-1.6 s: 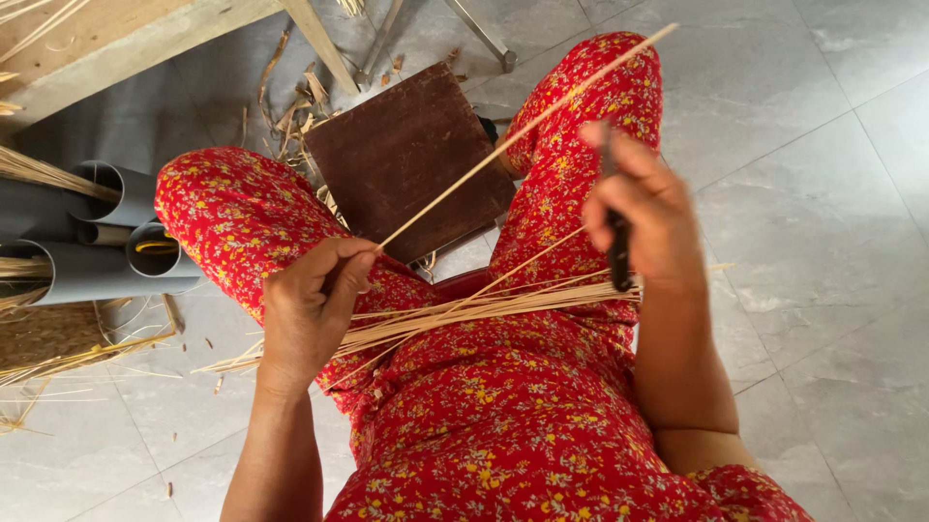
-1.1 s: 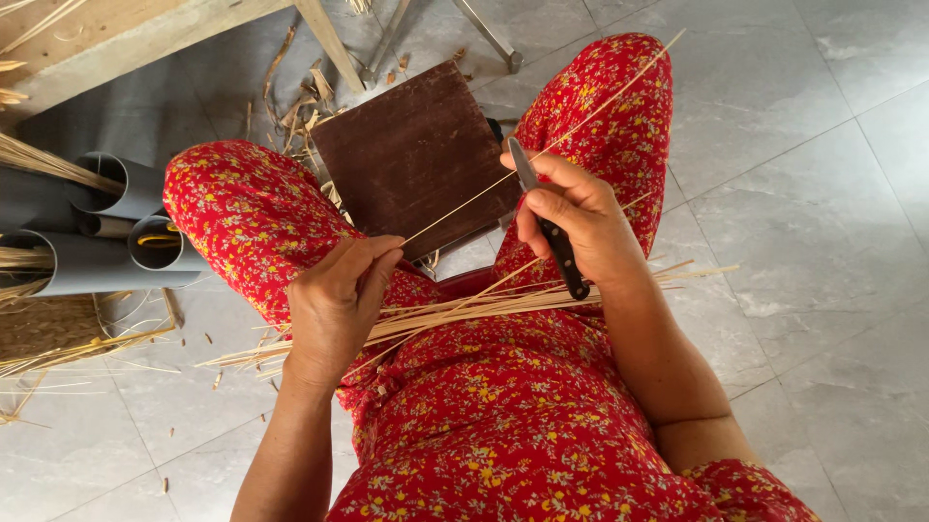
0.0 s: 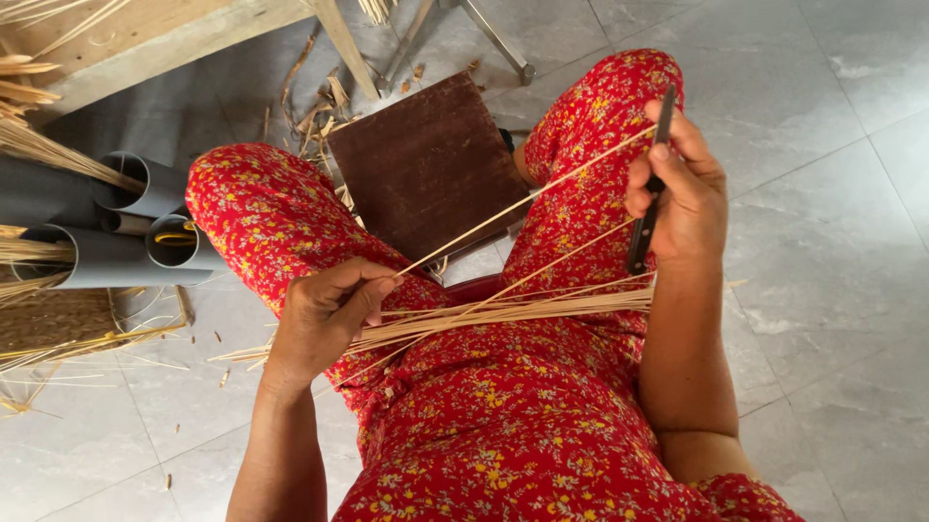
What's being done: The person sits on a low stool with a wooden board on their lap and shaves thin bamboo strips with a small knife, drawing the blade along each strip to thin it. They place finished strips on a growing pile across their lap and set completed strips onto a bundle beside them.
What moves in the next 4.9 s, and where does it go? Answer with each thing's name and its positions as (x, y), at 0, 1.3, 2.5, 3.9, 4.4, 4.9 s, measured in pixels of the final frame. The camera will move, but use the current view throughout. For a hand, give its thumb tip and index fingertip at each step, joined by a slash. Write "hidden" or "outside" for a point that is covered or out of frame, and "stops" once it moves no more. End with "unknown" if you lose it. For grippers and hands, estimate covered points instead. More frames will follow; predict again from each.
small black-handled knife: (653, 183) (649, 198) (625, 209) (661, 196) (589, 249) (533, 241)
thin bamboo strip: (443, 249) (449, 254) (448, 252) (358, 209) (129, 241) (446, 197)
left hand: (385, 283)/(393, 279) (405, 282)/(413, 282) (401, 281)/(408, 277) (323, 264)/(326, 253) (53, 263)/(77, 281) (439, 203)/(445, 193)
right hand: (662, 147)/(662, 111) (646, 165)/(643, 127) (625, 177)/(617, 143) (667, 159)/(666, 121) (580, 227)/(550, 201) (518, 218)/(503, 168)

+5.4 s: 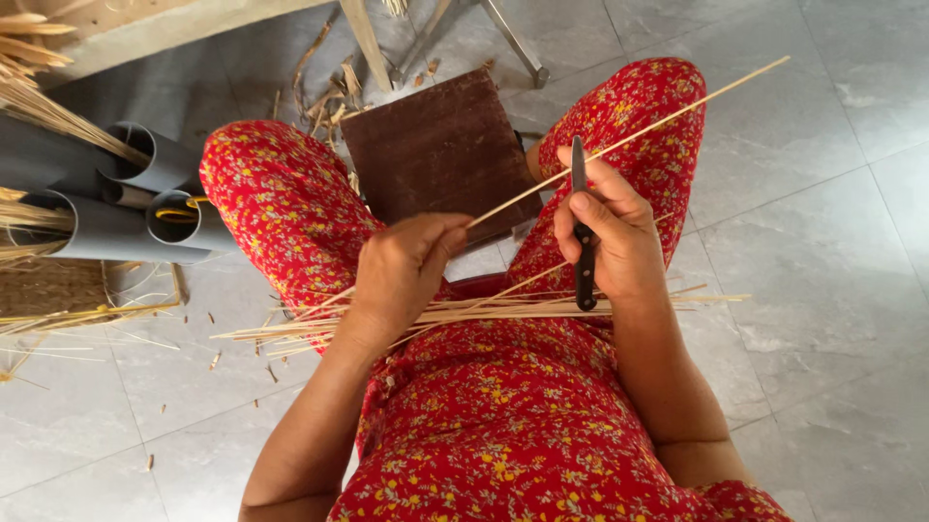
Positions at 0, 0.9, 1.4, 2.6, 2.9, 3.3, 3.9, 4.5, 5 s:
small black-handled knife: (582, 225) (667, 206) (533, 264) (541, 254) (607, 222) (695, 201) (588, 232) (639, 229) (581, 234)
thin bamboo strip: (515, 200) (458, 230) (503, 212) (509, 211) (492, 214) (452, 212) (491, 229) (466, 202) (498, 226)
left hand: (459, 228)/(462, 213) (407, 249)/(413, 241) (455, 242)/(458, 231) (469, 241)/(465, 227) (452, 238)/(446, 227) (421, 234)/(421, 223) (448, 257)/(454, 256) (425, 243)/(434, 240) (458, 253)/(464, 250)
right hand: (576, 197)/(565, 151) (677, 170)/(682, 133) (520, 240)/(500, 199) (524, 232)/(503, 198) (600, 193)/(589, 156) (704, 165)/(711, 128) (578, 207)/(561, 174) (635, 196)/(629, 154) (571, 208)/(551, 181)

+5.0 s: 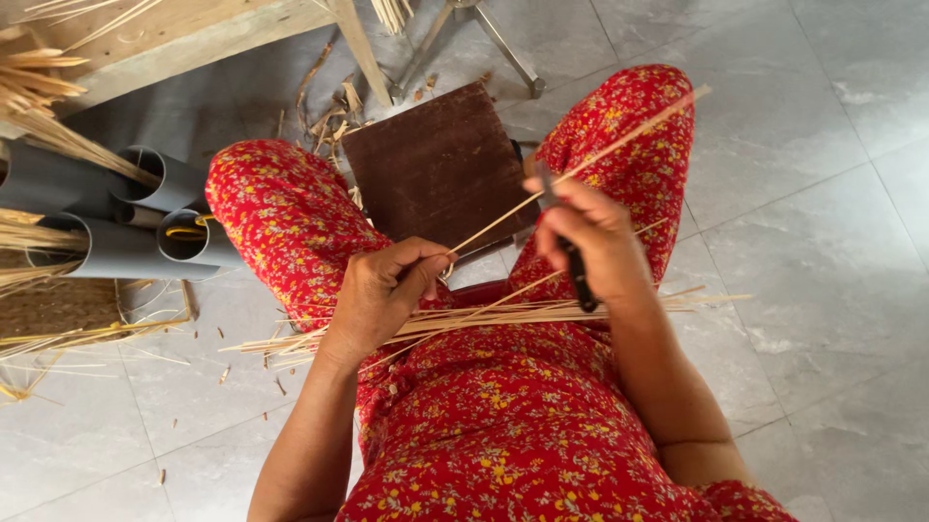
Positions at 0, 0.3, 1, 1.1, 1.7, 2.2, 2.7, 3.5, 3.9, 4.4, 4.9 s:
small black-handled knife: (565, 238) (677, 201) (544, 263) (568, 249) (613, 244) (588, 237) (587, 254) (570, 255) (683, 212) (536, 281) (642, 218)
thin bamboo strip: (482, 232) (448, 235) (508, 226) (503, 228) (479, 216) (487, 232) (501, 220) (519, 220) (442, 212) (514, 232) (468, 248)
left hand: (443, 260)/(449, 256) (412, 260)/(419, 257) (470, 258)/(473, 251) (462, 258)/(466, 252) (446, 249)/(448, 244) (450, 258)/(452, 249) (465, 250)/(468, 239) (479, 249)/(477, 235) (423, 234)/(421, 223) (470, 269)/(476, 262) (427, 274)/(434, 272)
right hand: (553, 212)/(533, 187) (683, 168)/(686, 134) (529, 241)/(508, 215) (554, 223)/(536, 195) (606, 217)/(592, 177) (579, 213)/(563, 183) (579, 231)/(559, 197) (560, 227)/(543, 196) (693, 173)/(692, 135) (519, 262)/(497, 225) (641, 187)/(641, 148)

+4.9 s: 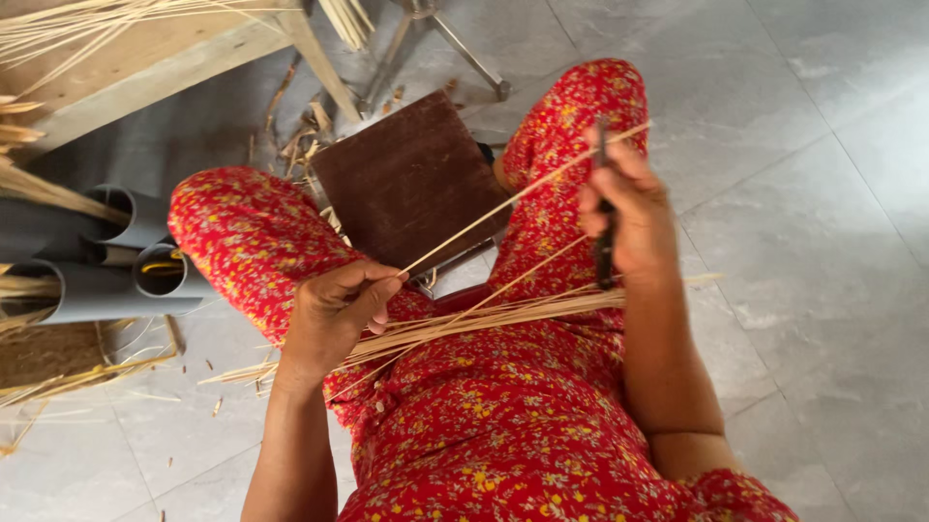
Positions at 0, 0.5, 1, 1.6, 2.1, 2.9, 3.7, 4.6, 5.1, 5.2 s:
small black-handled knife: (604, 206) (530, 273) (549, 230) (627, 205) (511, 269) (639, 201) (566, 219) (516, 253) (618, 196) (642, 185)
thin bamboo strip: (433, 252) (461, 233) (458, 242) (420, 224) (478, 232) (416, 223) (448, 242) (489, 219) (447, 241) (434, 239)
left hand: (392, 282)/(400, 280) (425, 268)/(433, 264) (416, 276)/(425, 274) (390, 259)/(400, 258) (438, 264)/(445, 264) (371, 274)/(382, 271) (403, 278)/(414, 276) (447, 259)/(450, 255) (407, 267)/(413, 265) (397, 265)/(403, 263)
right hand: (599, 175)/(596, 136) (512, 243)/(489, 204) (537, 205)/(517, 181) (620, 177)/(605, 141) (488, 255)/(464, 231) (631, 172)/(625, 138) (554, 194)/(535, 172) (495, 234)/(472, 218) (616, 164)/(607, 140) (644, 154)/(639, 127)

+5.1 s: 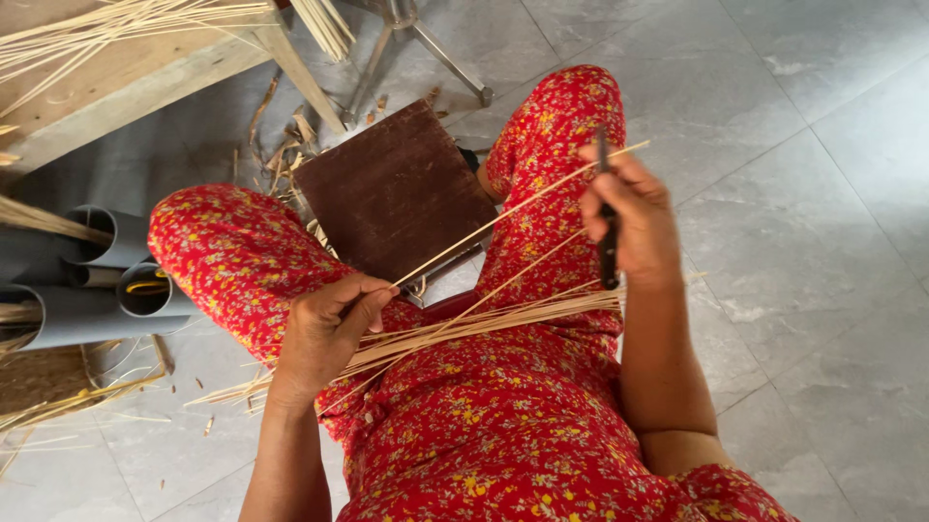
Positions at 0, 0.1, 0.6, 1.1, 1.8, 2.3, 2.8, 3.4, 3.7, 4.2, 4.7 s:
small black-handled knife: (605, 210) (630, 198) (492, 283) (599, 204) (494, 273) (603, 203) (506, 284) (580, 219) (650, 195) (498, 277) (651, 193)
thin bamboo strip: (428, 264) (414, 263) (463, 241) (422, 257) (457, 236) (418, 260) (441, 234) (433, 246) (418, 225) (471, 237) (409, 249)
left hand: (386, 294)/(393, 291) (375, 293)/(382, 290) (423, 276)/(427, 271) (384, 287)/(388, 283) (422, 272)/(426, 267) (378, 287)/(382, 283) (404, 269)/(408, 263) (395, 278)/(394, 268) (388, 268)/(387, 257) (430, 268)/(434, 252) (370, 282)/(379, 273)
right hand: (601, 178)/(591, 152) (630, 166)/(624, 138) (469, 268)/(444, 243) (594, 173)/(586, 144) (473, 254)/(451, 234) (600, 172)/(593, 141) (492, 259)/(469, 223) (571, 189)/(560, 161) (651, 160)/(648, 132) (480, 262)/(455, 235) (654, 156)/(655, 122)

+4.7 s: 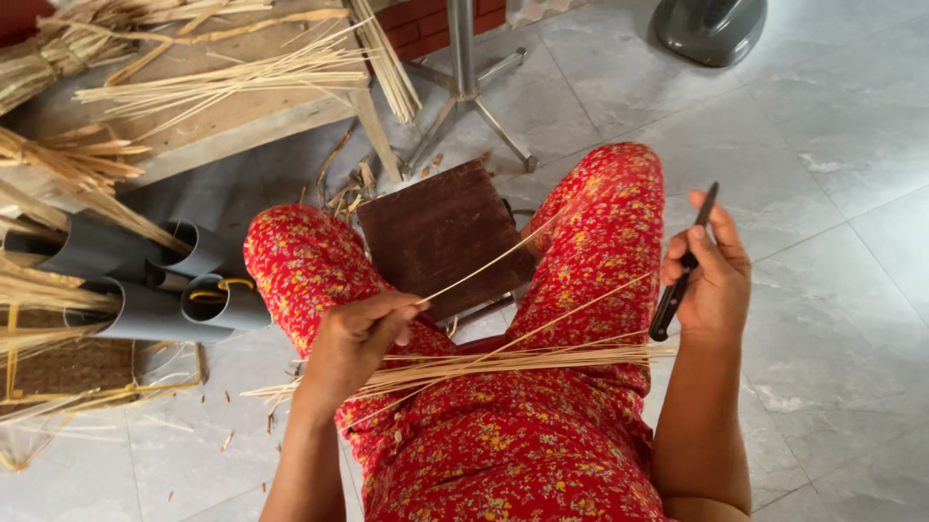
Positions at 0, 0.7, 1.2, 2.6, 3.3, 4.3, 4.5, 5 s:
small black-handled knife: (685, 261) (485, 314) (643, 275) (564, 300) (525, 294) (538, 291) (498, 306) (541, 290)
thin bamboo strip: (453, 284) (467, 290) (394, 290) (409, 276) (455, 254) (405, 228) (396, 224) (492, 276)
left hand: (414, 310)/(423, 303) (427, 322)/(436, 309) (365, 301)/(377, 293) (373, 304)/(380, 294) (439, 322)/(446, 308) unknown
right hand: (690, 226)/(691, 196) (481, 314)/(461, 288) (641, 241)/(631, 215) (557, 276)/(539, 242) (517, 266)/(497, 233) (523, 266)/(499, 247) (490, 296)/(475, 253) (529, 266)/(510, 247)

